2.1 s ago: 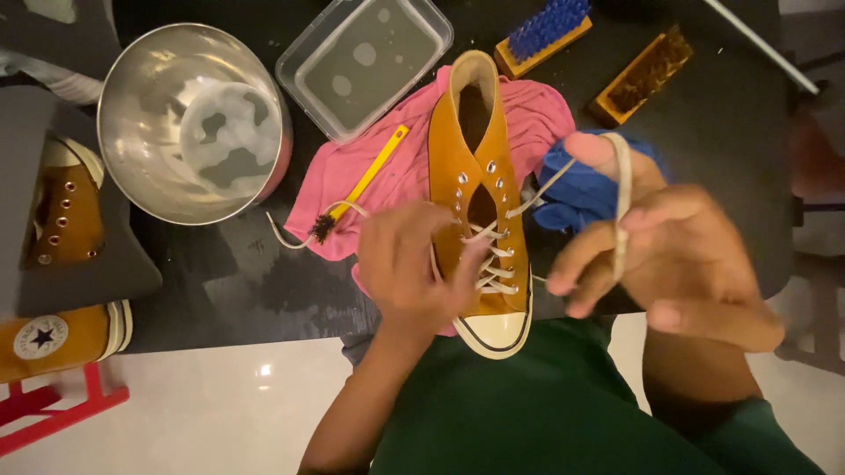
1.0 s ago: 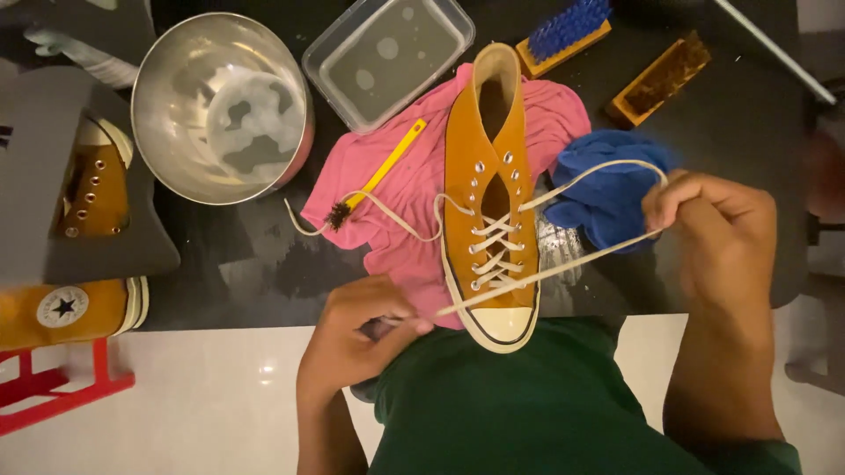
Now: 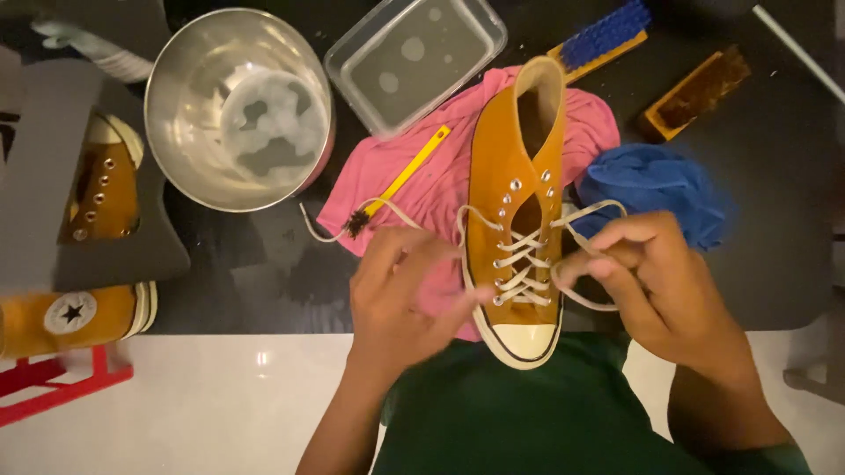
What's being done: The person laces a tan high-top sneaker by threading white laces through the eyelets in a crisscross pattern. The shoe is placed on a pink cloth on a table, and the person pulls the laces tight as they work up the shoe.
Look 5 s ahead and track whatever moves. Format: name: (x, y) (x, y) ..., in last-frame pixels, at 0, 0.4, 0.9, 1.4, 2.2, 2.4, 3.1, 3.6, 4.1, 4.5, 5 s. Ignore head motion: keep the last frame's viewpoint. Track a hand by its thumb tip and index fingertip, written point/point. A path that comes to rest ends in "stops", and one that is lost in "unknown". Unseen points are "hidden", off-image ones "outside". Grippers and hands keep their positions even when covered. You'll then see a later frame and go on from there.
white shoelace: (526, 251) (536, 242) (523, 233) (513, 239) (507, 239) (500, 233) (516, 248) (496, 229) (519, 242) (497, 227) (497, 226)
left hand: (508, 296)/(463, 253) (533, 221)/(500, 196) (484, 213)/(475, 192) (487, 216)/(478, 199) (467, 207)/(473, 201) (414, 205)/(422, 205) (481, 214)/(478, 214) (252, 263)/(245, 259) (496, 216)/(486, 206) (371, 189)/(380, 197) (356, 168)/(360, 170)
right hand: (598, 261)/(595, 249) (626, 218)/(622, 212) (557, 218)/(533, 210) (520, 211)/(507, 209) (509, 217)/(499, 198) (512, 220)/(501, 202) (514, 229)/(497, 209) (522, 238)/(512, 196) (529, 243)/(522, 195) (532, 240)/(523, 201) (533, 233)/(539, 208)

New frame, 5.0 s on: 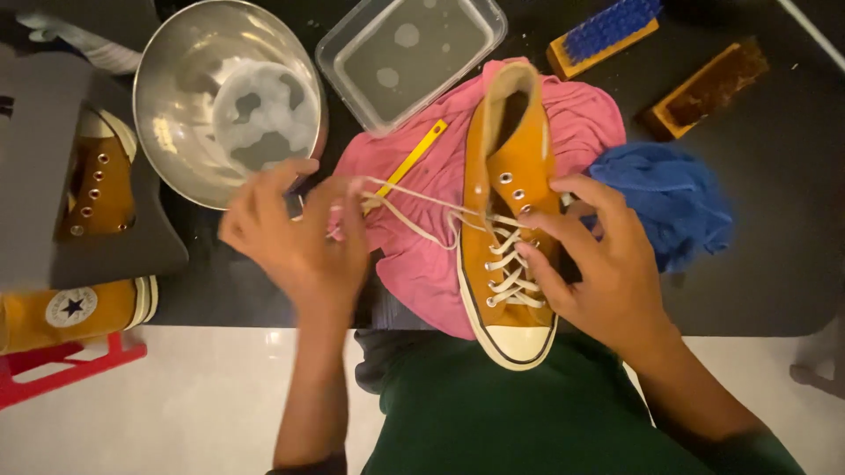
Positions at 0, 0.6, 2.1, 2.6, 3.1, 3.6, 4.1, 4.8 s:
white shoelace: (486, 237) (480, 242) (449, 274) (485, 270) (492, 266) (499, 259) (516, 261) (516, 260)
left hand: (342, 178)/(346, 181) (419, 263)/(414, 257) (469, 340)/(451, 302) (492, 303)/(487, 302) (516, 269)/(496, 288) (534, 254)/(527, 258) (522, 223)/(511, 238) (515, 219)/(504, 240)
right hand: (523, 244)/(530, 220) (522, 242)/(535, 220) (461, 339)/(439, 313) (504, 229)/(529, 187) (519, 204)/(551, 172) (554, 194)/(553, 183) (549, 196)/(552, 179) (552, 200)/(550, 188)

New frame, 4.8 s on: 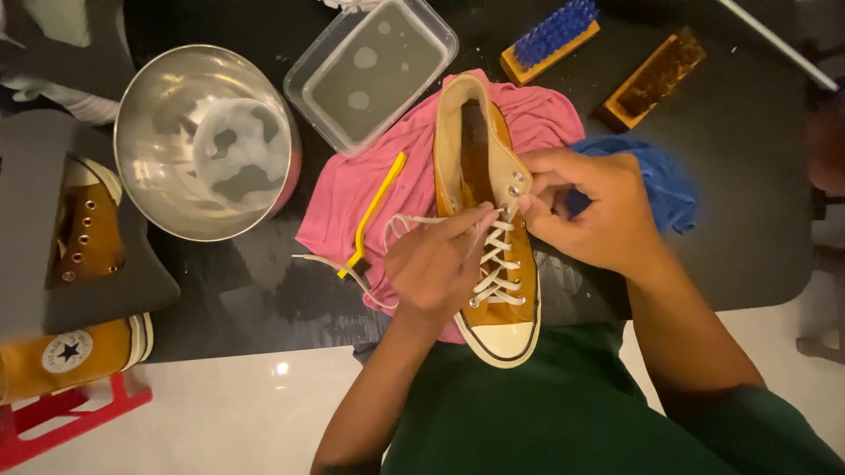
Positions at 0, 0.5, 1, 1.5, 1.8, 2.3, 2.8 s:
left hand: (486, 215)/(479, 236) (503, 205)/(497, 226) (518, 228)/(492, 205) (489, 230)/(483, 215) (481, 225)/(469, 212) (465, 236)/(466, 225) (441, 226)/(441, 226)
right hand: (519, 193)/(515, 181) (519, 191)/(512, 168) (544, 200)/(521, 153) (578, 167)/(578, 142) (574, 179)/(569, 193) (505, 209)/(519, 198) (517, 197)/(533, 213)

